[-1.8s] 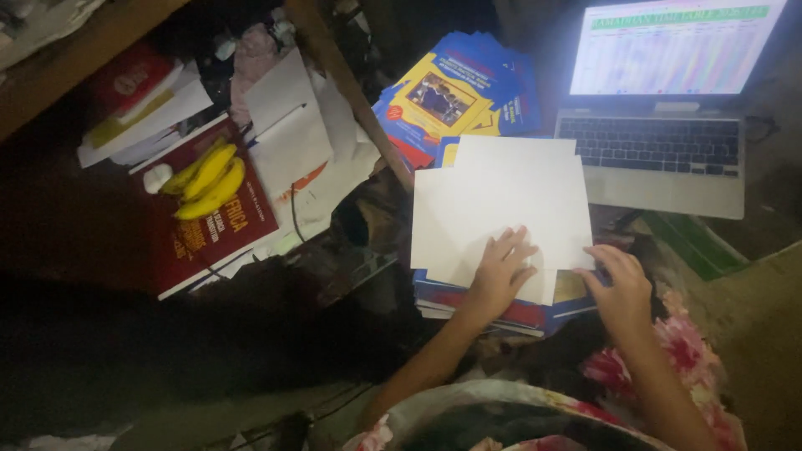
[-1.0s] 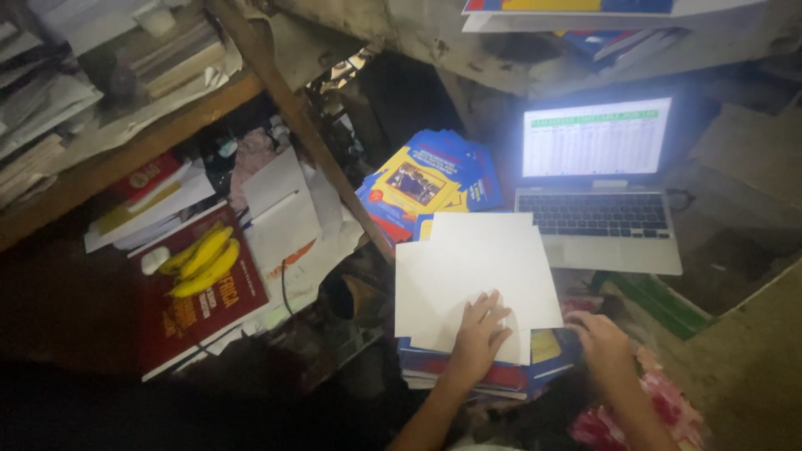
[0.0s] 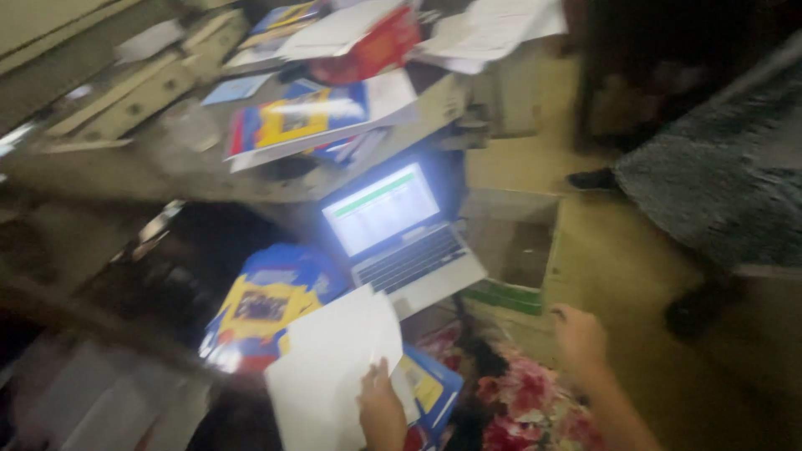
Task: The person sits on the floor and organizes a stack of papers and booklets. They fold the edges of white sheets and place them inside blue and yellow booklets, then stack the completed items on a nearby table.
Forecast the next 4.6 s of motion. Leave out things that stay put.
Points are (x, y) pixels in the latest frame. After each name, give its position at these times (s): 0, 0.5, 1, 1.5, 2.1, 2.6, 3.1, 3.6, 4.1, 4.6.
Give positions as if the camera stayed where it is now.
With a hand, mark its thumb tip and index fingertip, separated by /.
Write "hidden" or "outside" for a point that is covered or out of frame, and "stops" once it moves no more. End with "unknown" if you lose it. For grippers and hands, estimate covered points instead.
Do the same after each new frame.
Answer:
blue and yellow booklet cover with white back: (336, 366) (313, 342) (365, 345) (376, 353) (415, 335) (407, 361) (413, 329) (314, 315) (252, 290) (263, 298)
left hand: (384, 383)/(384, 359) (285, 414)/(292, 406) (303, 405)/(299, 386) (313, 405)/(316, 392) (429, 402)/(403, 386) (367, 416)/(357, 389) (416, 405)/(402, 409) (314, 380)/(290, 371) (245, 329)/(233, 325) (244, 342)/(222, 341)
right hand: (558, 319)/(551, 310) (527, 321)/(530, 320) (496, 336)/(459, 345) (467, 370)/(464, 340) (466, 364)/(473, 354) (461, 386)/(454, 363) (451, 386)/(459, 355) (485, 348)/(479, 341) (480, 351)/(475, 344) (485, 355)/(480, 348)

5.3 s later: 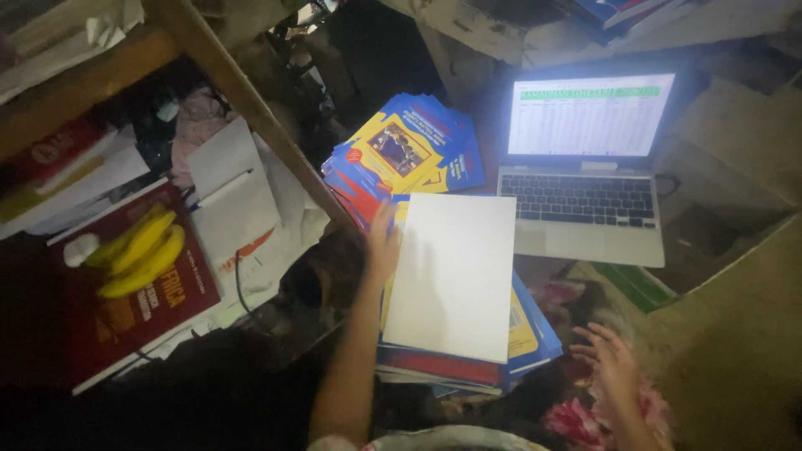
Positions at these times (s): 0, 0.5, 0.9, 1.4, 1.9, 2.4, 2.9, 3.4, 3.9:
blue and yellow booklet cover with white back: (452, 276) (444, 281) (452, 293) (474, 292) (505, 291) (507, 294) (510, 293) (533, 289) (630, 351)
left hand: (391, 219)/(391, 200) (384, 301)/(392, 281) (394, 303)/(395, 286) (412, 305)/(408, 291) (428, 310)/(423, 306) (432, 313)/(426, 310) (434, 313)/(427, 315) (437, 312)/(435, 315) (527, 388)/(551, 396)
right hand: (592, 333)/(587, 322) (531, 335)/(531, 326) (511, 348)/(521, 325) (527, 351)/(537, 338) (548, 350)/(558, 349) (550, 352)/(560, 348) (551, 350)/(560, 350) (566, 347)/(571, 353) (583, 348)/(586, 351)

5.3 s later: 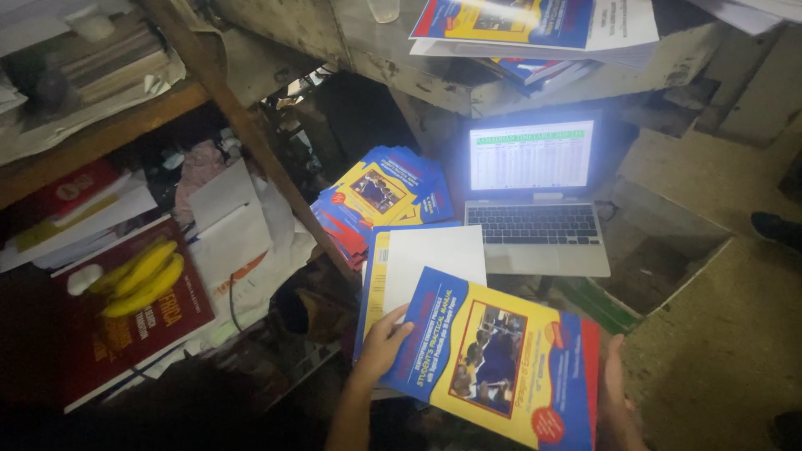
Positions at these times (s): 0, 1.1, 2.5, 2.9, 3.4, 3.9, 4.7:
blue and yellow booklet cover with white back: (495, 357) (480, 307) (414, 228) (385, 171) (376, 192) stops
bunch of white sheets: (432, 263) (432, 263) (432, 263) (432, 263) (432, 263) (438, 266) (459, 314)
left hand: (411, 325)/(413, 305) (427, 346)/(422, 319) (397, 285)/(386, 262) (377, 221)/(360, 213) (363, 214)/(333, 213) (401, 297)/(393, 280) (436, 326)/(424, 304)
right hand: (578, 344)/(561, 348) (553, 342)/(534, 330) (579, 346)/(584, 337) (570, 339)/(570, 331) (577, 343)/(571, 334) (584, 340)/(578, 333) (510, 367)/(521, 352)

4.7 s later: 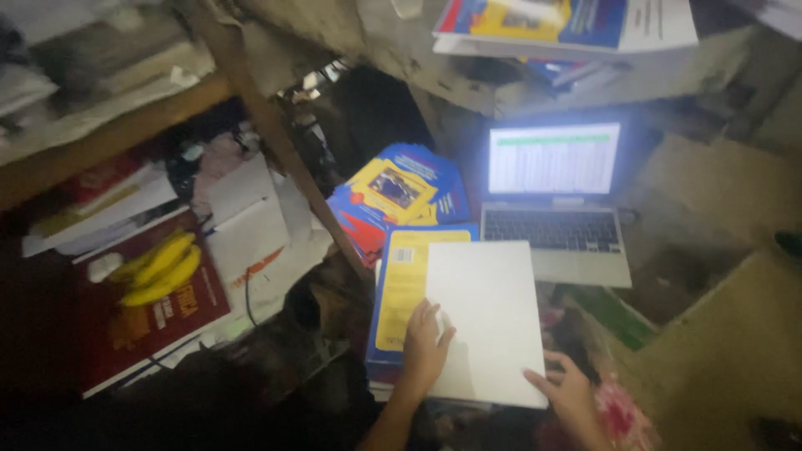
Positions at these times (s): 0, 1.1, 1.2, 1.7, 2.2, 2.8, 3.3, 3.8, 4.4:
bunch of white sheets: (484, 321) (479, 334) (482, 336) (483, 336) (491, 338) (510, 330) (518, 323) (523, 317) (526, 321)
left hand: (449, 328)/(437, 306) (424, 324)/(432, 321) (427, 325)/(432, 324) (437, 324)/(433, 316) (435, 317)/(435, 309) (455, 326)/(452, 319) (458, 324)/(447, 320) (463, 318)/(454, 318) (465, 320)/(463, 321)
right hand: (525, 374)/(537, 359) (531, 377)/(534, 374) (530, 376)/(537, 380) (530, 382)/(530, 374) (543, 393)/(539, 363) (541, 371)/(552, 356) (551, 366)/(566, 353) (560, 360)/(573, 352) (558, 360)/(568, 356)

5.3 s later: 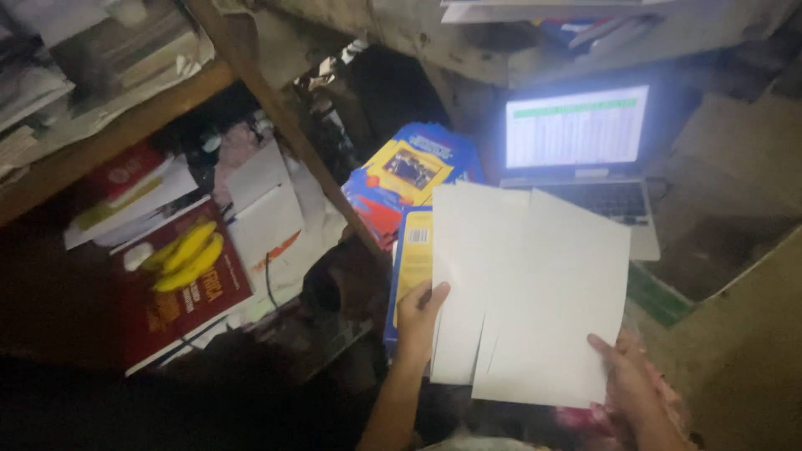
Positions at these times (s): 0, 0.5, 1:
left hand: (446, 286)/(445, 282) (457, 290)/(455, 281) (427, 273)/(419, 260)
right hand: (596, 335)/(614, 329) (589, 333)/(594, 317) (577, 331)/(590, 316)

